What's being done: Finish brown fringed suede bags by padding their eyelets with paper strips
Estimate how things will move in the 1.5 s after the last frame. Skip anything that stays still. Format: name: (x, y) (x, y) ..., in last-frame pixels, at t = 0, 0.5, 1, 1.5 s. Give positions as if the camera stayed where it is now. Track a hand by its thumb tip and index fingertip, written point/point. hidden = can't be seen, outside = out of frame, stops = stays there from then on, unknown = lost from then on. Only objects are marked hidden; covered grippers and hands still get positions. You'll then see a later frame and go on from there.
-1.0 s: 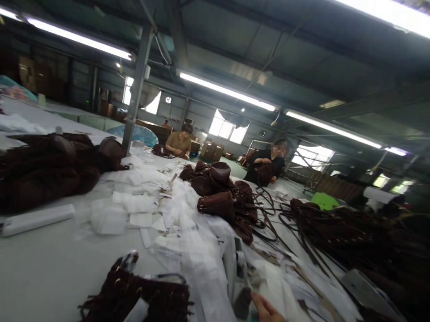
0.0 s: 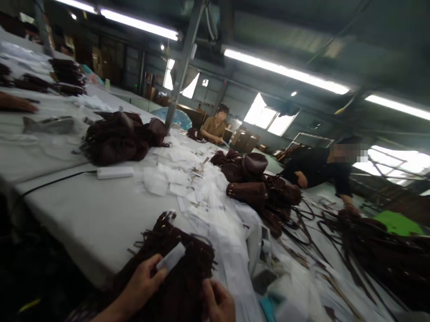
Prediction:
brown fringed suede bag: (171, 268) (164, 277) stops
left hand: (169, 268)/(164, 275) (165, 266)/(162, 274) (163, 267)/(161, 272) (162, 261)/(162, 269)
right hand: (197, 279)/(192, 286) (169, 260)/(165, 277) (165, 258)/(165, 280) (167, 266)/(162, 280)

